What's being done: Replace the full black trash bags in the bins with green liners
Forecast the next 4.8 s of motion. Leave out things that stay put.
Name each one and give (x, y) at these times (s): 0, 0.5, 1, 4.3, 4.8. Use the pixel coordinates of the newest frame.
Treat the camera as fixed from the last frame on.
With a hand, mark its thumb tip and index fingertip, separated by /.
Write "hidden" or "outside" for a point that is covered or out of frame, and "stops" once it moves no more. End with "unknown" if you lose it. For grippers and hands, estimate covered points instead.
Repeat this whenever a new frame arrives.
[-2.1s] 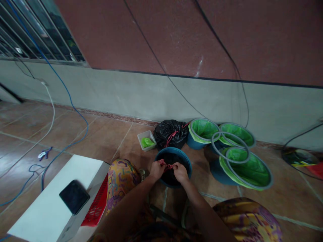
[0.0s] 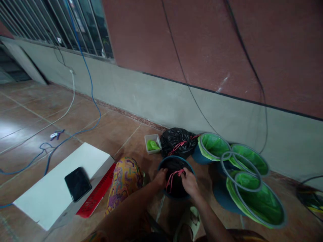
black trash bag with red drawstring: (175, 176) (181, 167) (182, 133) (188, 135) (188, 135)
green bin liner: (152, 145) (152, 145) (152, 145) (152, 145) (159, 143)
left hand: (172, 184)/(170, 171) (174, 179)/(166, 158) (171, 146)/(164, 147) unknown

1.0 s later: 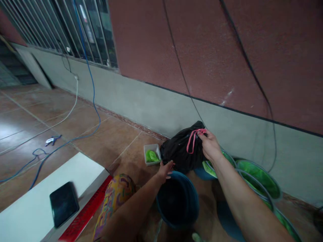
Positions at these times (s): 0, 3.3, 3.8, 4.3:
green bin liner: (152, 156) (152, 156) (159, 155) (169, 155)
right hand: (197, 132)/(197, 131) (190, 201)/(185, 196) unknown

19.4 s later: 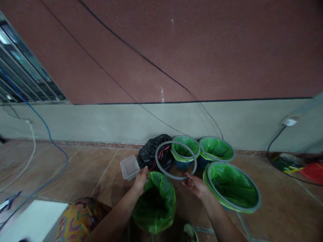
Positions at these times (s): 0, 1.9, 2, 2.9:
gray plastic bin ring: (176, 160) (154, 199) (153, 199) (155, 201)
left hand: (147, 167)/(149, 169) (136, 201)/(137, 202) (136, 201)/(137, 200) unknown

